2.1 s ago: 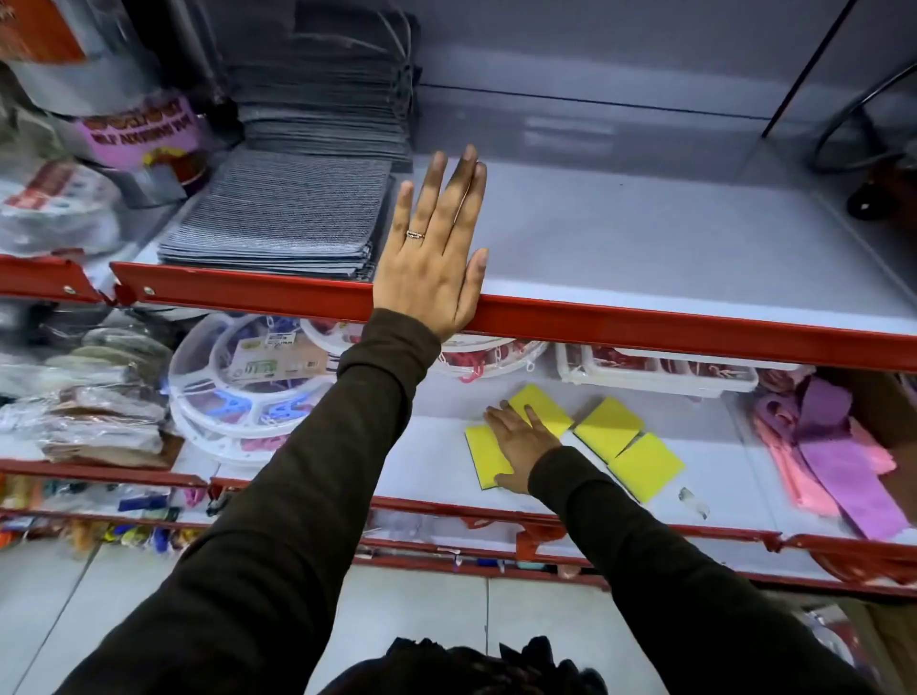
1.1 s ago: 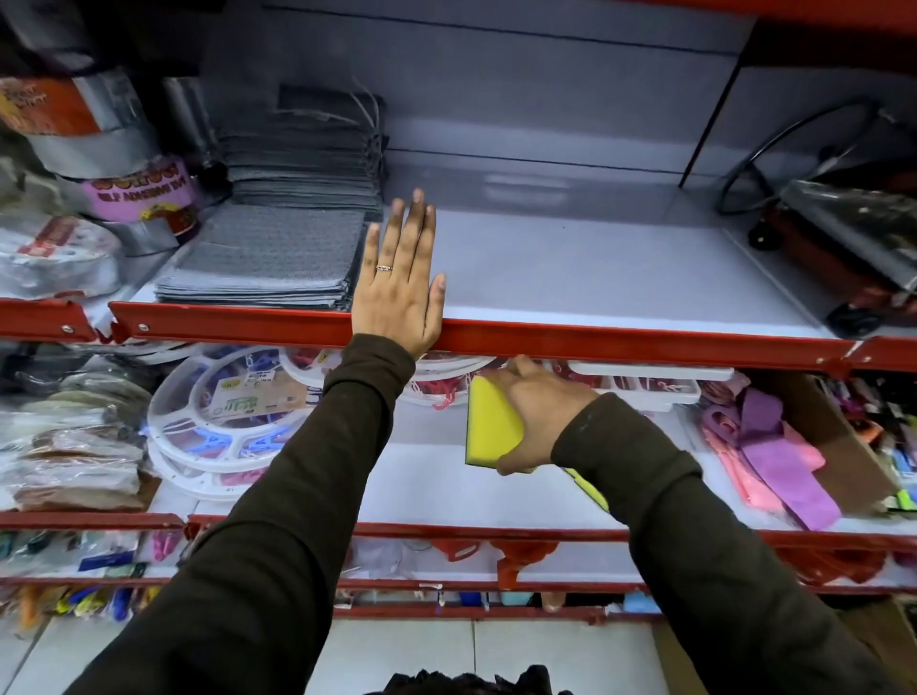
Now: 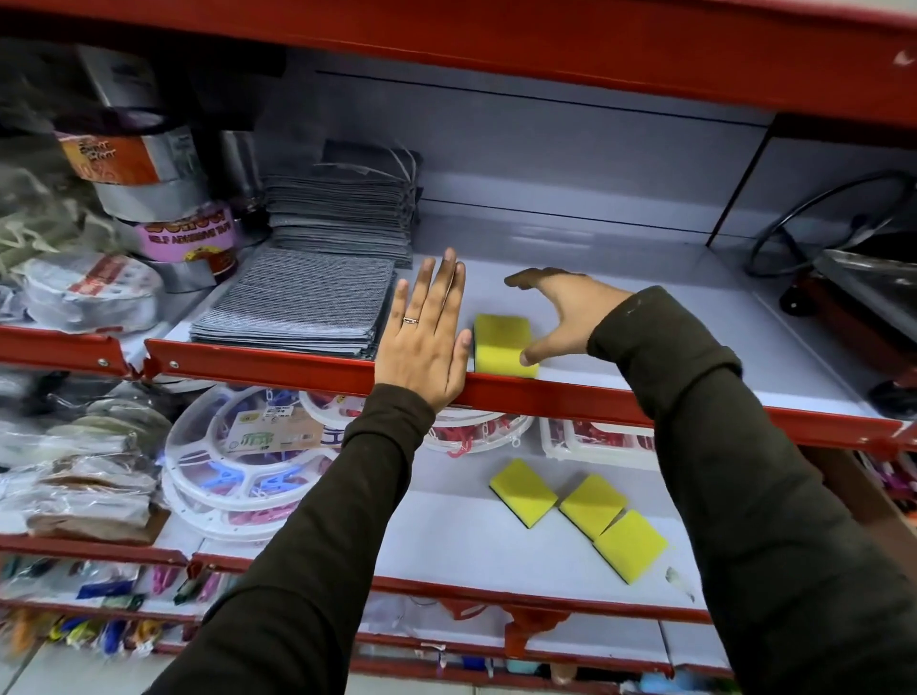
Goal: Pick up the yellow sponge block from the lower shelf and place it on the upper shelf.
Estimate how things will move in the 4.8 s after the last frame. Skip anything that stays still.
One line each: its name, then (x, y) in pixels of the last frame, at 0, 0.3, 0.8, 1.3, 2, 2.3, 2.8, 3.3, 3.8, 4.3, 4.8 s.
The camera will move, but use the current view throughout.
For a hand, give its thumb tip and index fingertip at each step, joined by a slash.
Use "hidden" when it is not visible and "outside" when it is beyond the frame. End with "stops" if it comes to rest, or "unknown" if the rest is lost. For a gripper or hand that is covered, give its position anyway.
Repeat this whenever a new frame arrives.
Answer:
yellow sponge block: (523, 492) (523, 492) (523, 492) (517, 491) (524, 513) (529, 503) (589, 338) (569, 352) stops
yellow sponge block: (592, 504) (592, 504) (592, 504) (592, 504) (592, 504) (592, 504) (592, 504) (592, 504) (592, 504) (580, 507) (568, 497)
right hand: (522, 362)/(511, 280) (553, 441)/(529, 380) (559, 524)/(527, 464) (529, 492)/(502, 461) (521, 555)/(526, 477) (524, 546)/(528, 461) (581, 376)/(582, 278) (560, 373)/(551, 295) (557, 491)/(562, 459) (576, 535)/(592, 470) (562, 527)/(581, 458)

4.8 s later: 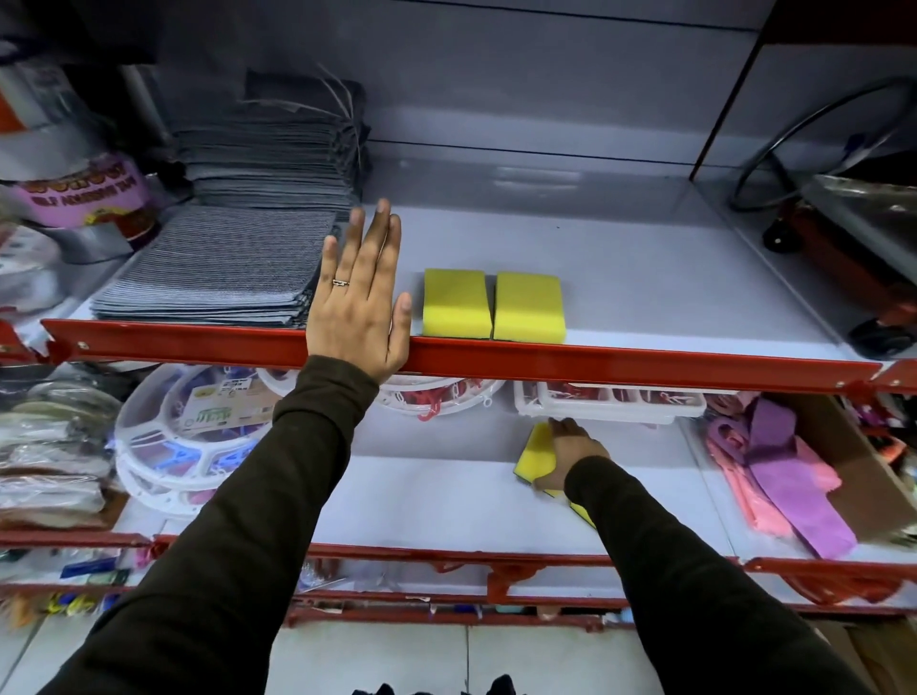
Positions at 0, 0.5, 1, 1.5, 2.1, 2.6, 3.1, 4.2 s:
yellow sponge block: (539, 456) (554, 443) (634, 326) (599, 310) stops
yellow sponge block: (582, 512) (582, 512) (582, 512) (582, 512) (582, 512) (603, 500) (599, 492) (690, 300)
right hand: (532, 486)/(552, 415) (548, 490)/(560, 402) (631, 370)/(625, 259) (598, 341)/(583, 255) (649, 448)/(645, 400) (596, 522)/(632, 462) (590, 529)/(616, 463) (694, 348)/(686, 256)

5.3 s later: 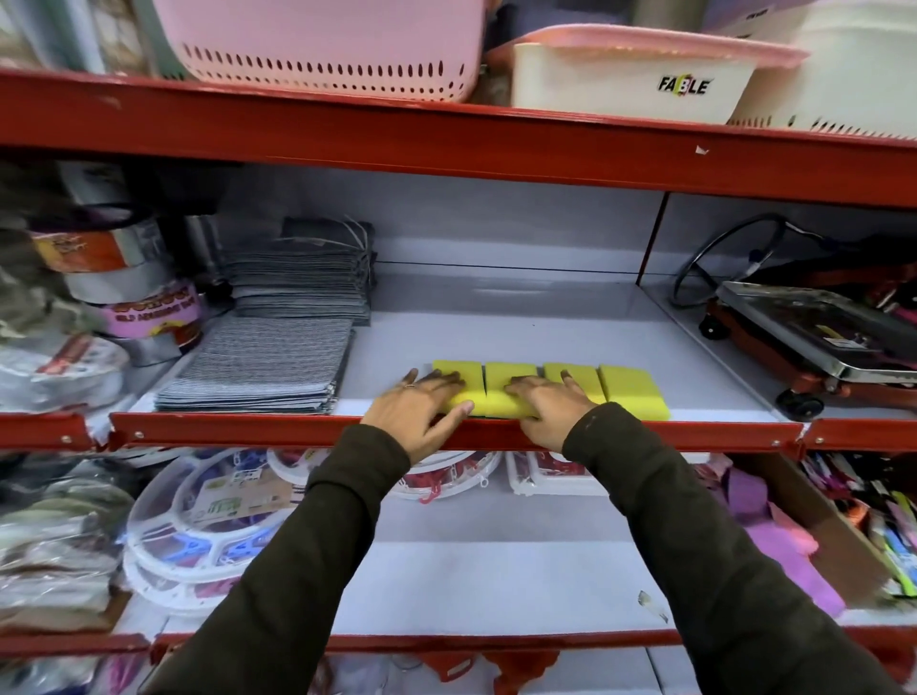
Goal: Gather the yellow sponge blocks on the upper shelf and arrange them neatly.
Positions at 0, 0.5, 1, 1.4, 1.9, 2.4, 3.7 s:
yellow sponge block: (575, 385) (575, 385) (575, 385) (575, 385) (581, 390) (564, 392) (555, 395)
yellow sponge block: (633, 393) (633, 393) (633, 393) (633, 393) (636, 393) (620, 394) (613, 395)
left hand: (469, 404)/(464, 383) (451, 407)/(451, 391) (443, 407)/(452, 393) (452, 401)/(456, 391) (589, 404)/(581, 384) (587, 423)/(571, 406) (515, 411)/(497, 418)
right hand: (525, 420)/(504, 386) (518, 437)/(497, 395) (507, 449)/(497, 400) (513, 445)/(502, 395) (627, 434)/(624, 387) (626, 444)/(614, 401) (597, 437)/(578, 405)

